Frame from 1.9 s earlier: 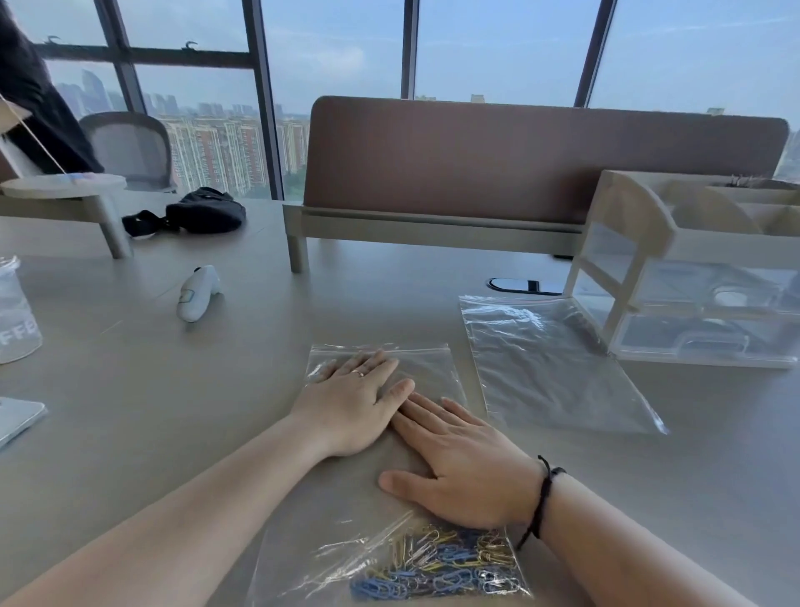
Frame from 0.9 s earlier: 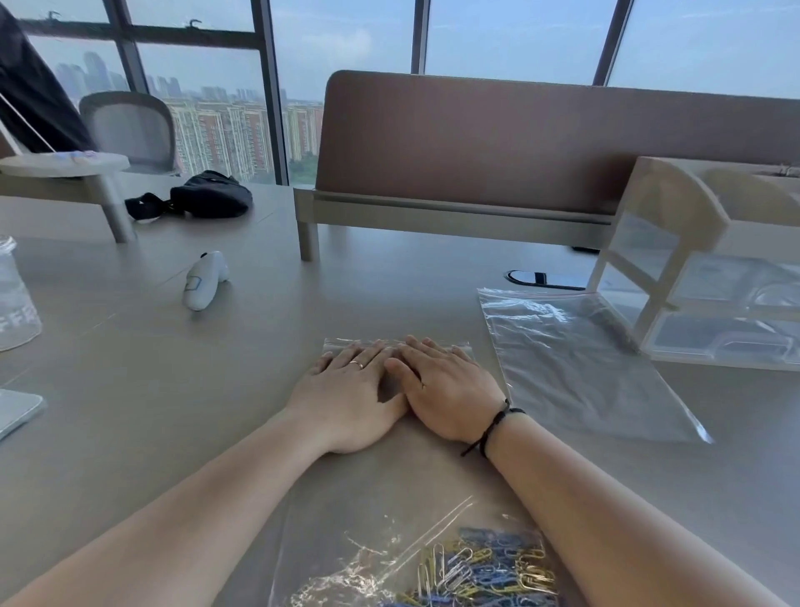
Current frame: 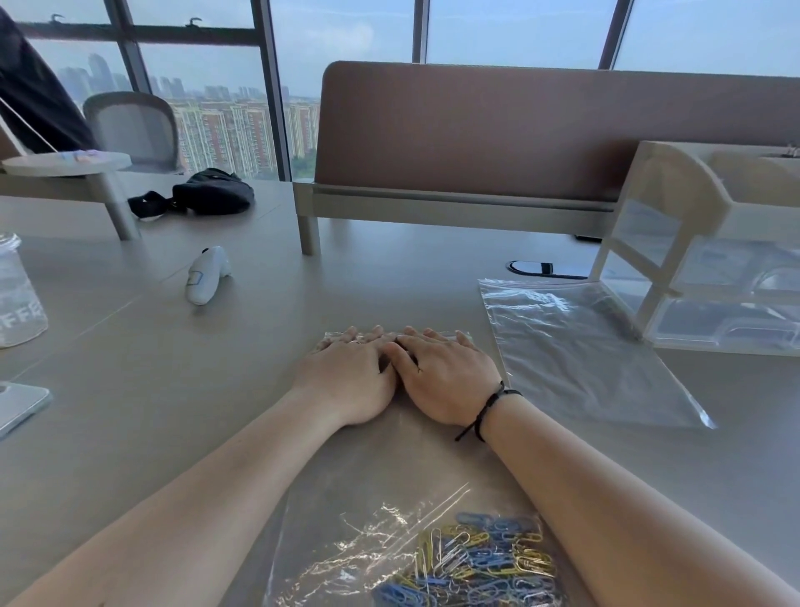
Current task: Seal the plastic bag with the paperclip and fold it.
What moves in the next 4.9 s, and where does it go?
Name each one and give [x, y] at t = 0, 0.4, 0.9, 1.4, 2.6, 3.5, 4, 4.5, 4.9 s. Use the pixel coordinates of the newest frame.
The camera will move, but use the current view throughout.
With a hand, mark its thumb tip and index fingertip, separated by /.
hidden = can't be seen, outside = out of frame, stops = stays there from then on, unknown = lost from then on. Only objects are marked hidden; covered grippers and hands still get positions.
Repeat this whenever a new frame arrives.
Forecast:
clear zip bag with paperclips: [402, 466] [402, 464] [402, 463] [402, 462] [394, 462] [403, 466] [359, 425] [368, 442] [375, 462]
left hand: [395, 355]/[402, 328] [388, 345]/[392, 331] [350, 338]/[343, 358] [332, 336]/[322, 365] [361, 343]/[361, 345] [333, 348]/[359, 346] [289, 300]/[297, 301] [292, 348]/[286, 352] [258, 438]/[273, 444]
right hand: [389, 346]/[388, 337] [397, 343]/[395, 338] [444, 328]/[452, 340] [453, 332]/[466, 334] [411, 342]/[409, 332] [441, 355]/[436, 339] [416, 327]/[414, 292] [453, 360]/[452, 356] [459, 458]/[456, 452]

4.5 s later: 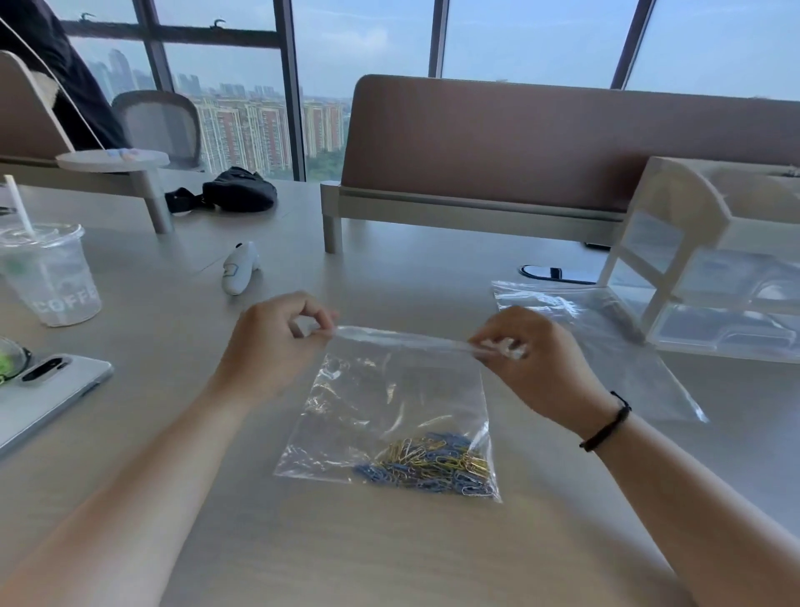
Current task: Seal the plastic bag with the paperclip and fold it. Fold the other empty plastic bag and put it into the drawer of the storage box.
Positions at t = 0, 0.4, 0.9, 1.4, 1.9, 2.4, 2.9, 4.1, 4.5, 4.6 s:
clear zip bag with paperclips: [398, 415] [406, 433] [424, 439] [408, 397] [389, 314] [378, 309] [378, 313] [396, 311] stops
empty clear zip bag with red line: [602, 350] [602, 350] [602, 350] [602, 350] [602, 350] [602, 350] [602, 350] [555, 342] [544, 393] [541, 394]
left hand: [327, 334]/[323, 336] [295, 412]/[310, 417] [373, 482]/[368, 436] [385, 421]/[382, 398] [364, 334]/[387, 317] [410, 336]/[399, 344] [428, 356]/[418, 322] [546, 392]/[529, 356] [508, 369]/[503, 347] [508, 375]/[503, 355]
right hand: [471, 350]/[471, 346] [475, 434]/[473, 429] [496, 516]/[462, 449] [450, 446]/[440, 416] [438, 344]/[431, 348] [428, 344]/[426, 345] [438, 359]/[434, 345] [608, 363]/[598, 334] [607, 397]/[594, 376] [603, 396]/[597, 386]

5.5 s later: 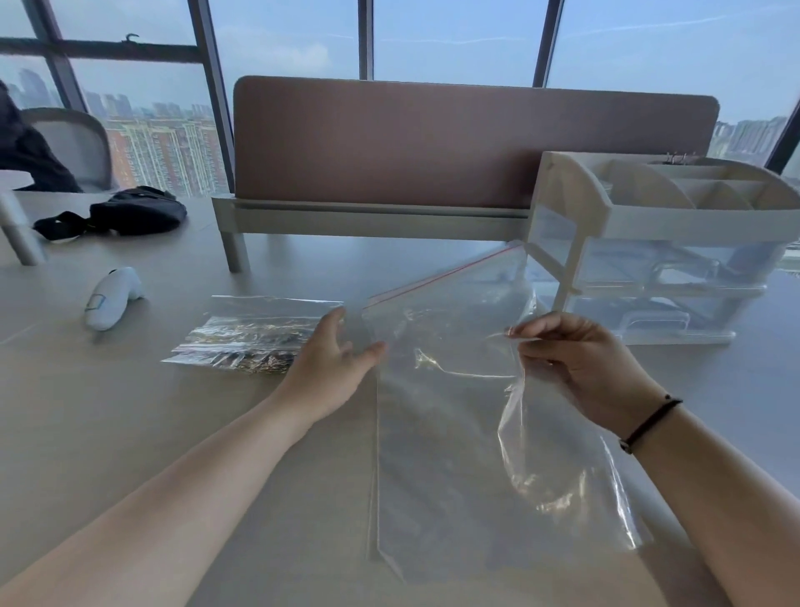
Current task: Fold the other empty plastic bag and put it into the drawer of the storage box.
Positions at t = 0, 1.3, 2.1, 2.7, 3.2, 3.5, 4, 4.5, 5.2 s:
empty clear zip bag with red line: [475, 413] [453, 446] [448, 433] [438, 398] [434, 406] stops
left hand: [390, 344]/[347, 304] [397, 359]/[408, 363] [389, 354]/[390, 341] [361, 356]/[372, 355] [341, 359]/[356, 369] [321, 363]/[352, 368] [358, 338]/[377, 323] [361, 340]/[372, 334] [334, 341]/[356, 348]
right hand: [522, 353]/[526, 342] [501, 332]/[497, 344] [483, 361]/[475, 366] [502, 356]/[484, 354] [520, 369]/[508, 375] [519, 366]/[503, 372] [511, 373]/[491, 349] [513, 359]/[506, 357] [521, 360]/[509, 361]

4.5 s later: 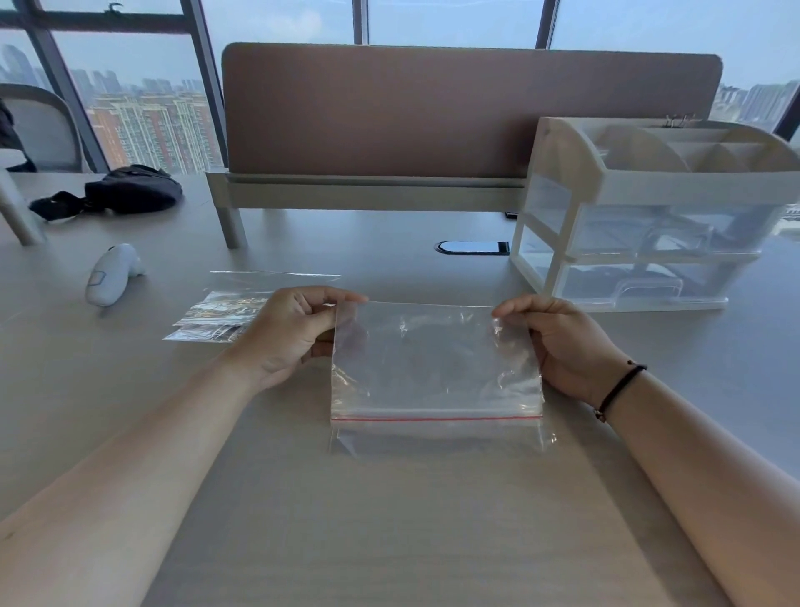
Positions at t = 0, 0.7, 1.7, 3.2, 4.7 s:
empty clear zip bag with red line: [438, 373] [432, 373] [590, 354] [676, 303] [635, 279]
clear plastic drawer: [645, 285] [645, 285] [645, 285] [729, 329] [651, 281]
left hand: [356, 308]/[367, 302] [330, 310]/[351, 315] [542, 343]/[559, 315] [647, 315]/[652, 291] [466, 328]/[471, 315]
right hand: [505, 325]/[497, 321] [513, 325]/[501, 325] [695, 291]/[672, 300] [736, 339]/[724, 340] [666, 287]/[662, 287]

